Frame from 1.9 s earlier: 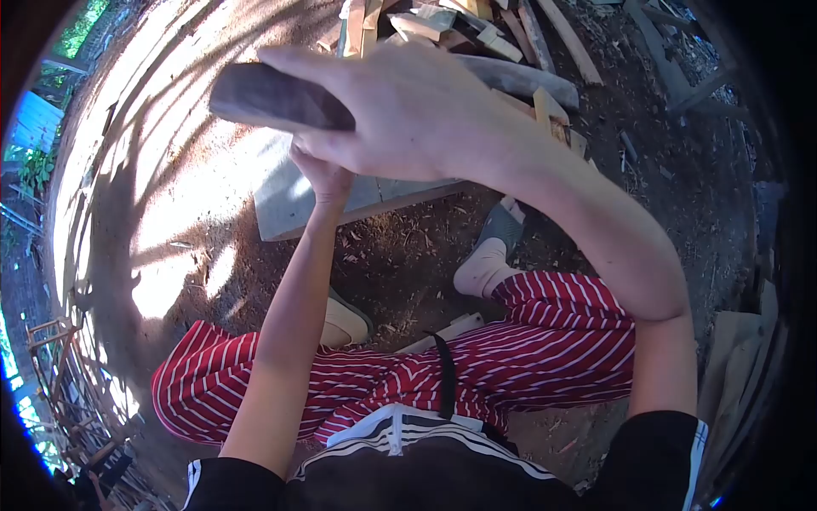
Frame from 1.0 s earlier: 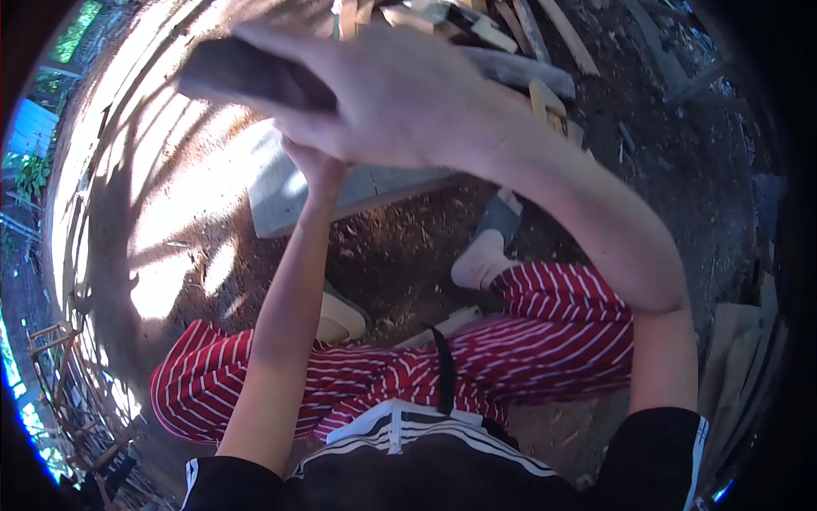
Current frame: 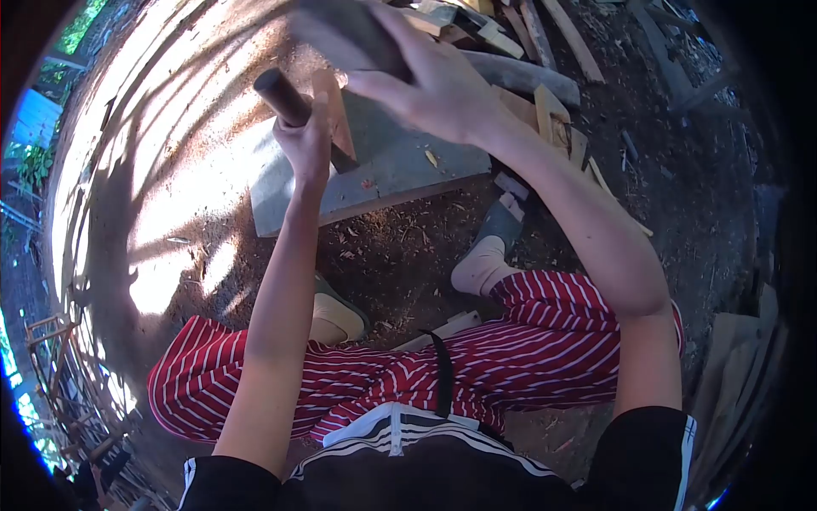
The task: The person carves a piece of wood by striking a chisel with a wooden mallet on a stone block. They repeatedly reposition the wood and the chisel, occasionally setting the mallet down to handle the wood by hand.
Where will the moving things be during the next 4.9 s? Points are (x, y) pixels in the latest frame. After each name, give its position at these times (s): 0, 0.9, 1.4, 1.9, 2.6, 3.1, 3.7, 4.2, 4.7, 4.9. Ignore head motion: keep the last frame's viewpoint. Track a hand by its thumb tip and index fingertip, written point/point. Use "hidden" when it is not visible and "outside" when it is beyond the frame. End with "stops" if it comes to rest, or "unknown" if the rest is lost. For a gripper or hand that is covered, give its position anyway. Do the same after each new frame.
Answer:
dark wooden block mallet: (364, 41) (449, 119) stops
wooden-handled chisel: (301, 118) (246, 154) (232, 166) (215, 160) (226, 154) (214, 158) (223, 151) (227, 149) (269, 133) (275, 133)
reddish-brown wood workpiece: (334, 115) (322, 107) (353, 197) (354, 117) (308, 120) (349, 98) (336, 113) stops
left hand: (321, 98)/(310, 103) (253, 125)/(257, 139) (237, 135)/(241, 149) (221, 127)/(226, 144) (235, 121)/(239, 135) (222, 124)/(225, 141) (236, 115)/(237, 133) (238, 115)/(242, 132) (289, 100)/(285, 116) (295, 103)/(288, 117)
right hand: (354, 81)/(372, 7) (316, 124)/(345, 92) (381, 223)/(381, 186) (356, 131)/(383, 100) (328, 150)/(311, 120) (357, 125)/(357, 93) (347, 129)/(358, 108) (362, 138)/(370, 117) (363, 141)/(368, 124) (345, 137)/(360, 114)

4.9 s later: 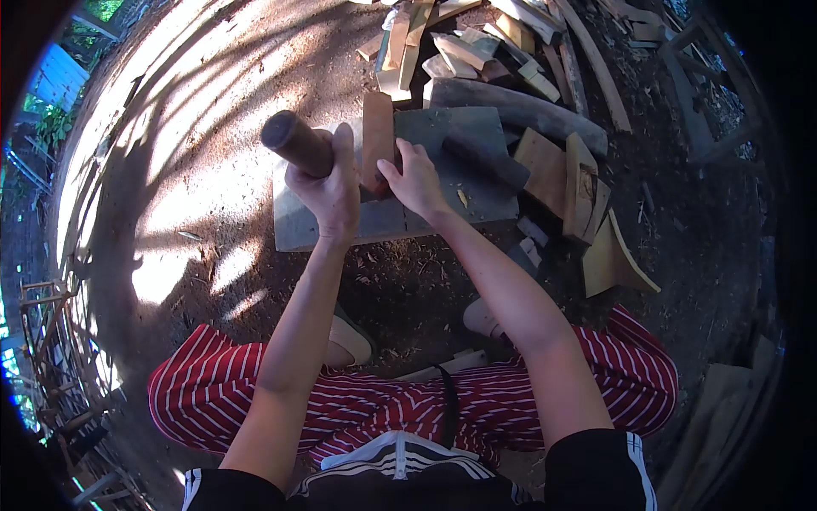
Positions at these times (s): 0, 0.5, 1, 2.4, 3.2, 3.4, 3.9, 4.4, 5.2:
dark wooden block mallet: (486, 158) (486, 158) (486, 158) (486, 158) (477, 153) (477, 155) (479, 160) (387, 157) (483, 161)
wooden-handled chisel: (318, 156) (273, 163) (256, 168) (270, 169) (340, 194) (332, 202) (362, 194) (329, 194) (250, 184)
reddish-brown wood workpiece: (378, 142) (356, 143) (364, 144) (353, 145) stops
left hand: (343, 128)/(333, 141) (290, 131)/(286, 148) (273, 133)/(271, 148) (288, 134)/(286, 147) (352, 162)/(349, 173) (349, 166)/(343, 174) (385, 160)/(376, 176) (366, 170)/(348, 161) (253, 147)/(258, 164)
right hand: (381, 164)/(397, 142) (351, 164)/(379, 130) (359, 156)/(378, 122) (357, 168)/(366, 126) (470, 155)/(471, 131) (480, 165)/(481, 134) (480, 170)/(493, 137) (391, 190)/(383, 97) (437, 159)/(446, 116)

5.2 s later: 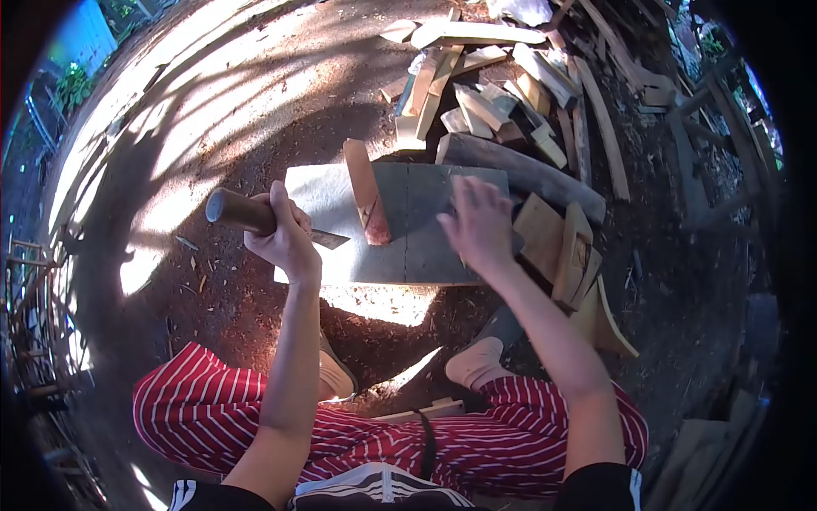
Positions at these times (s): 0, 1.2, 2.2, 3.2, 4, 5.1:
wooden-handled chisel: (268, 220) (252, 234) (356, 206) (334, 237) (285, 228) (369, 206)
reddish-brown wood workpiece: (366, 192) (366, 193) (396, 214) (407, 206) (397, 190) (384, 175)
left hand: (276, 183)/(278, 202) (261, 189)/(264, 209) (381, 177)/(376, 194) (355, 196)/(348, 214) (296, 186)/(302, 214) (400, 182)/(392, 201)
right hand: (445, 219)/(461, 179) (355, 232)/(350, 203) (434, 220)/(435, 214) (402, 216)/(394, 191) (413, 216)/(411, 193) (480, 227)/(493, 202)

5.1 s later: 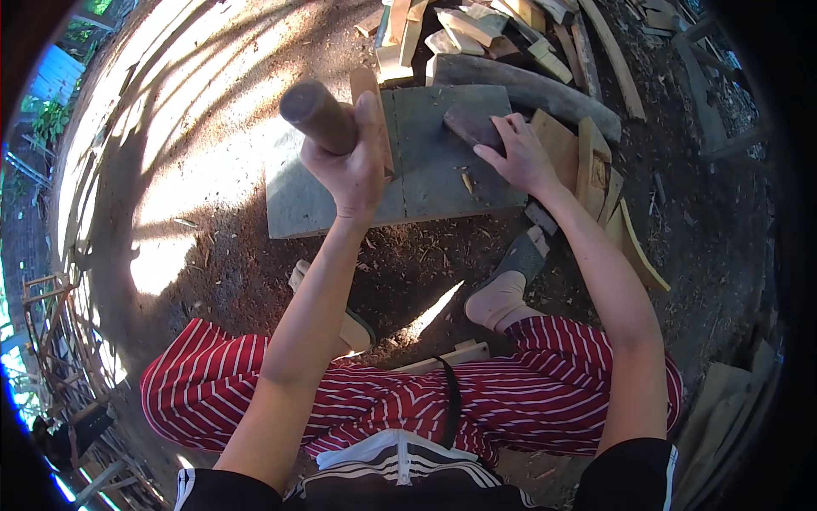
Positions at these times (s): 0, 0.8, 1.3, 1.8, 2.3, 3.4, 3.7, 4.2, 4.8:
dark wooden block mallet: (481, 134) (478, 134) (369, 76) (379, 38) (501, 42) (361, 108) (331, 156) (334, 126) (459, 142)
wooden-handled chisel: (337, 133) (358, 137) (356, 139) (357, 139) (366, 131) (369, 136) (388, 139) (389, 130) (270, 130)
left hand: (369, 99)/(364, 122) (385, 103)/(376, 120) (394, 123)/(372, 120) (399, 121)/(376, 112) (406, 124)/(381, 116) (406, 113)/(391, 107) (415, 134)/(395, 117) (408, 129)/(393, 116) (278, 89)/(277, 107)
right hand: (483, 147)/(494, 118) (474, 151)/(497, 124) (381, 134)/(417, 57) (353, 121)/(381, 3) (394, 101)/(398, 7) (403, 160)/(402, 35) (412, 162)/(365, 38) (407, 147)/(370, 22) (462, 162)/(476, 116)

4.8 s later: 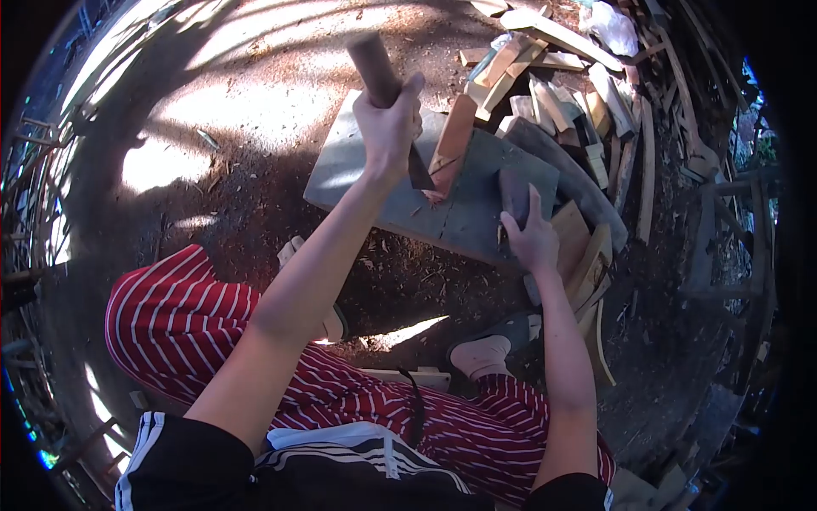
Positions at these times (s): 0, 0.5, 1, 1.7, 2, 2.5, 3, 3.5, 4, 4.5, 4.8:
dark wooden block mallet: (516, 202) (513, 203) (523, 193) (528, 160) (519, 163) (658, 195) (555, 140) (559, 195) (590, 97) (516, 139) (524, 198)
wooden-handled chisel: (392, 109) (430, 149) (465, 173) (465, 170) (465, 168) (469, 161) (464, 160) (453, 155) (444, 151) (446, 159) (395, 143)
left hand: (423, 80)/(410, 94) (464, 136)/(450, 147) (497, 170)/(481, 160) (498, 172)/(483, 156) (495, 169)/(486, 151) (498, 164)/(486, 154) (504, 163)/(482, 155) (463, 147)/(451, 138) (488, 169)/(459, 148) (481, 163)/(463, 151) (427, 120)/(410, 135)
right hand: (506, 217)/(534, 186) (502, 218)/(531, 189) (514, 205)/(538, 184) (529, 203)/(573, 114) (543, 192)/(600, 104) (576, 196)/(621, 93) (548, 180)/(566, 123) (553, 185)/(581, 113) (564, 152)/(596, 52) (510, 190)/(538, 113) (512, 221)/(540, 178)

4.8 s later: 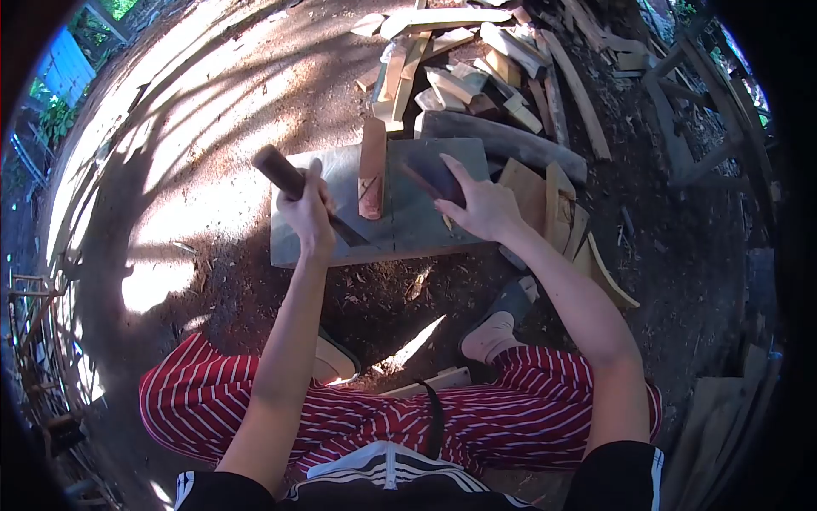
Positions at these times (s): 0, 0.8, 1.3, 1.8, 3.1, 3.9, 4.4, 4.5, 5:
dark wooden block mallet: (440, 180) (455, 185) (455, 186) (455, 185) (357, 88) (384, 152) (369, 106) (373, 168) (453, 168)
wooden-handled chisel: (303, 192) (347, 171) (354, 174) (371, 180) hidden hidden (345, 189) (335, 187) (277, 174)
left hand: (317, 160)/(312, 179) (368, 141)/(362, 157) (379, 146)/(372, 163) (395, 157)/(382, 168) (377, 168)/(360, 159) (392, 155)/(374, 151) (378, 173)/(358, 165) (359, 163)/(355, 167) (293, 144)/(288, 157)
right hand: (438, 205)/(448, 155) (457, 209)/(471, 172) (457, 208)/(471, 172) (455, 207)/(473, 172) (361, 164)/(399, 104) (386, 189)/(407, 136) (368, 172)/(395, 112) (381, 202)/(405, 154) (453, 194)/(471, 166)

